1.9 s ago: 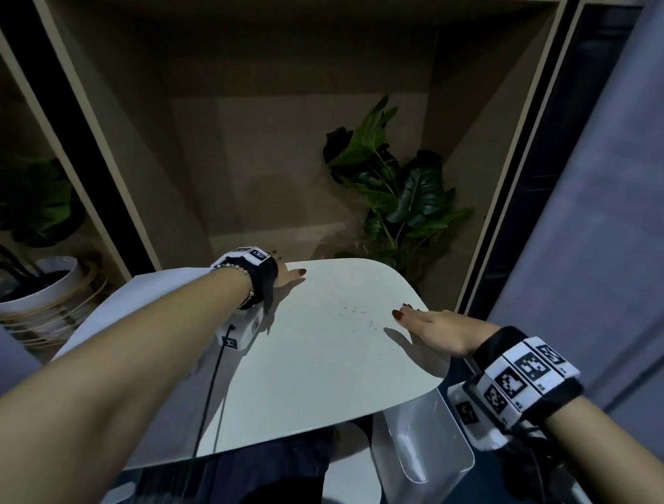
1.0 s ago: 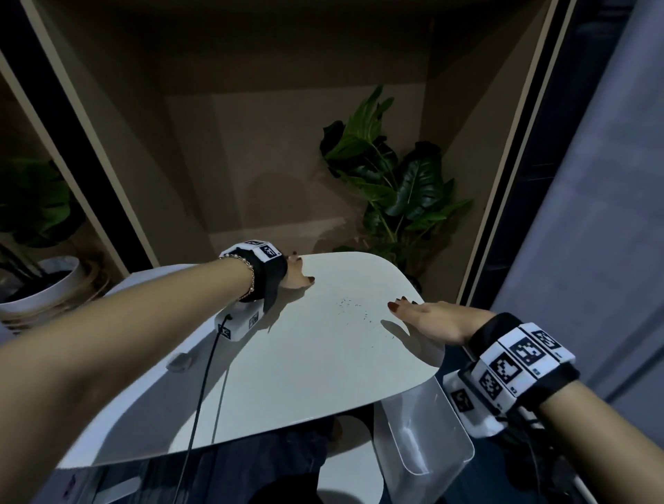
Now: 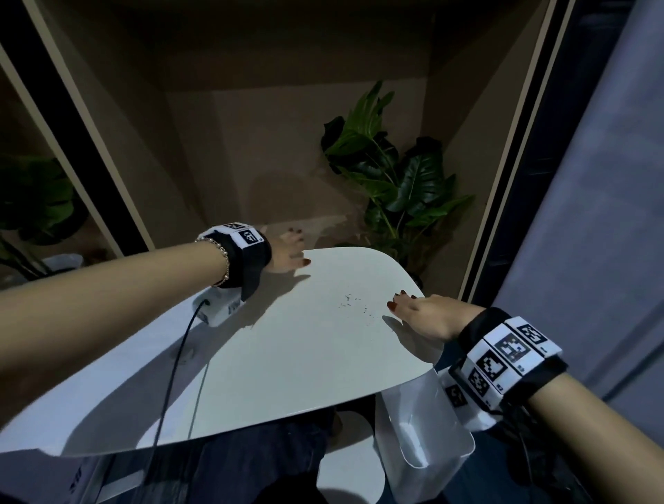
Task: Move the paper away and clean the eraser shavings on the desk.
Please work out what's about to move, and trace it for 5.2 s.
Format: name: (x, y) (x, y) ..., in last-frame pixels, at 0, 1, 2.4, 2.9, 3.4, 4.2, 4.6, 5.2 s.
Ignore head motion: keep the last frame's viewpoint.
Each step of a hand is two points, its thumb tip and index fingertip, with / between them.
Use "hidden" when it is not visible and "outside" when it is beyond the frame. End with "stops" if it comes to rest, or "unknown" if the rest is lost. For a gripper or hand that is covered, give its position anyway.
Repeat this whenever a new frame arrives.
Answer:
left hand: (306, 261)/(301, 243) (335, 264)/(304, 255) (341, 325)/(320, 285) (327, 295)/(288, 283) (344, 279)/(313, 269) (367, 304)/(342, 278) (374, 314)/(353, 284) (300, 395)/(298, 311)
right hand: (394, 304)/(396, 298) (396, 302)/(394, 297) (400, 294)/(399, 318) (402, 287)/(402, 317) (399, 288)/(403, 317) (399, 287)/(405, 315) (401, 289)/(403, 319) (352, 369)/(360, 329)

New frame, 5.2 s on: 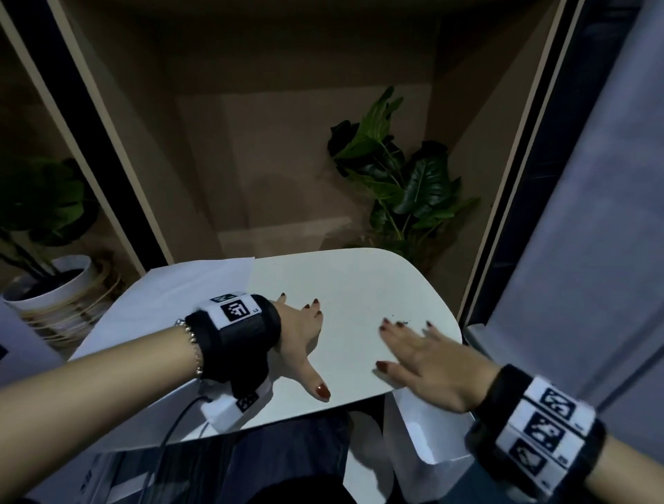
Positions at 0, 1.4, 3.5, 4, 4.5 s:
left hand: (326, 391)/(317, 310) (342, 372)/(350, 295) (343, 367)/(341, 307) (355, 381)/(337, 301) (352, 382)/(337, 298)
right hand: (377, 365)/(380, 327) (383, 368)/(375, 340) (423, 343)/(432, 329) (408, 346)/(411, 316) (405, 343)/(414, 314)

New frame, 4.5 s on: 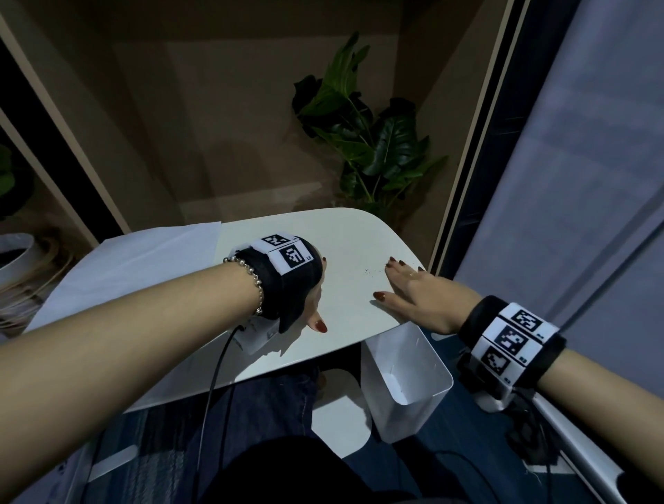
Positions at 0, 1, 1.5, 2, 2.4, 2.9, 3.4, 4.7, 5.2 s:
left hand: (329, 335)/(310, 259) (334, 341)/(316, 261) (315, 321)/(318, 259) (312, 324)/(318, 260) (316, 328)/(318, 257) (324, 337)/(319, 263) (328, 328)/(312, 275) (312, 288)/(308, 257) (324, 330)/(315, 261)
right hand: (379, 293)/(387, 267) (383, 292)/(389, 264) (389, 286)/(399, 260) (394, 288)/(414, 274) (383, 310)/(400, 278) (394, 308)/(409, 271) (384, 296)/(387, 282) (344, 310)/(345, 271) (346, 301)/(349, 270)

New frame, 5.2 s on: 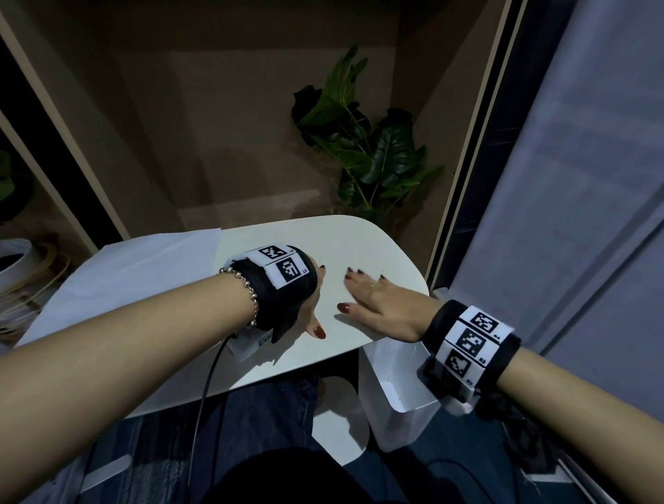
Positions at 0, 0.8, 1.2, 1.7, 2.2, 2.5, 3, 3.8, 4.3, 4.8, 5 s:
left hand: (322, 336)/(314, 268) (317, 334)/(316, 262) (323, 341)/(316, 264) (319, 336)/(317, 263) (317, 332)/(317, 259) (324, 344)/(311, 272) (326, 346)/(310, 271) (328, 336)/(320, 259) (257, 299)/(258, 249) (239, 340)/(245, 273) (237, 348)/(243, 273)
right hand: (344, 307)/(347, 277) (345, 304)/(347, 272) (367, 286)/(375, 261) (362, 289)/(362, 278) (356, 293)/(356, 275) (365, 285)/(374, 261) (355, 286)/(358, 259) (364, 297)/(365, 267) (343, 327)/(329, 289) (359, 284)/(376, 257) (337, 304)/(339, 267)

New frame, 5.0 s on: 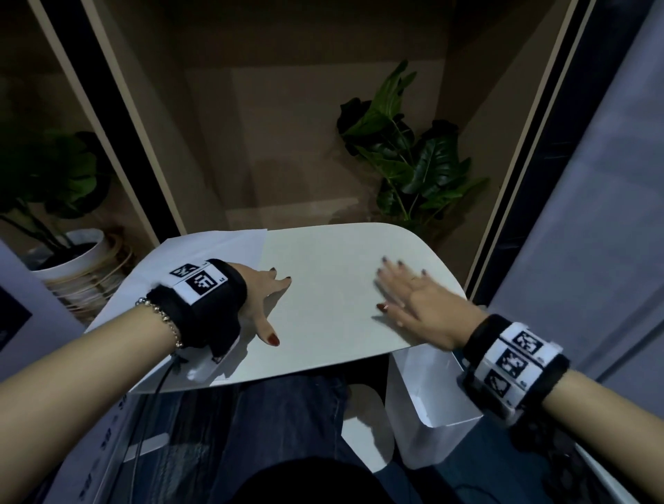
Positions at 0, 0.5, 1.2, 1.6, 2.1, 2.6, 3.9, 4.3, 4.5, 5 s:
left hand: (278, 339)/(287, 272) (295, 362)/(277, 272) (310, 367)/(280, 273) (284, 358)/(279, 271) (325, 262)/(291, 264) (377, 247)/(361, 241) (443, 260)/(434, 251) (454, 268)/(452, 271) (353, 252)/(363, 235) (220, 243)/(214, 256)
right hand: (375, 307)/(378, 272) (412, 297)/(431, 267) (396, 300)/(415, 272) (393, 301)/(406, 269) (419, 289)/(454, 270) (428, 286)/(451, 269) (480, 261)/(490, 279) (476, 274)/(476, 274) (482, 275)/(466, 265) (387, 244)/(387, 249)

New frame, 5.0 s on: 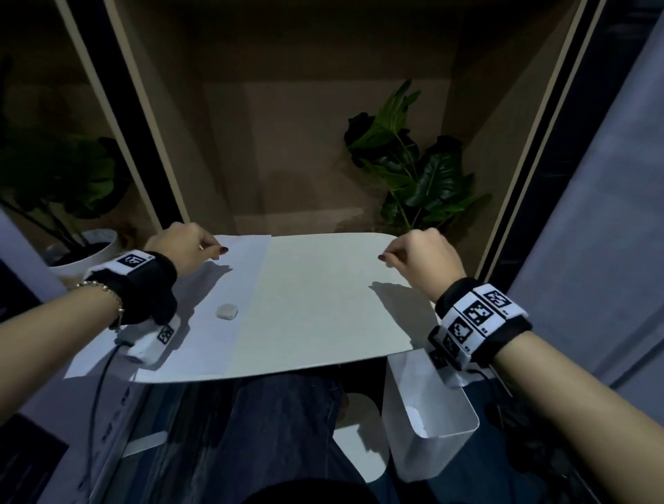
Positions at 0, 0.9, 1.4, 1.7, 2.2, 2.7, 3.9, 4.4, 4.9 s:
white paper sheet: (197, 307) (256, 301) (277, 299) (280, 296) (283, 294) (277, 301) hidden (272, 300) (272, 300)
small white eraser: (227, 311) (265, 329) (289, 334) (319, 292) (338, 295) (319, 299) (313, 306) stops
left hand: (225, 247)/(218, 258) (268, 306)/(281, 283) (256, 295)/(234, 293) (266, 336)/(225, 307) (249, 348)/(246, 274) (240, 351)/(245, 274) unknown
right hand: (382, 254)/(383, 258) (265, 337)/(259, 326) (286, 348)/(283, 327) (321, 297)/(323, 289) (338, 300)/(339, 290) (324, 309)/(319, 295) (320, 322)/(323, 289) (316, 248)/(321, 255) (293, 251)/(295, 249)

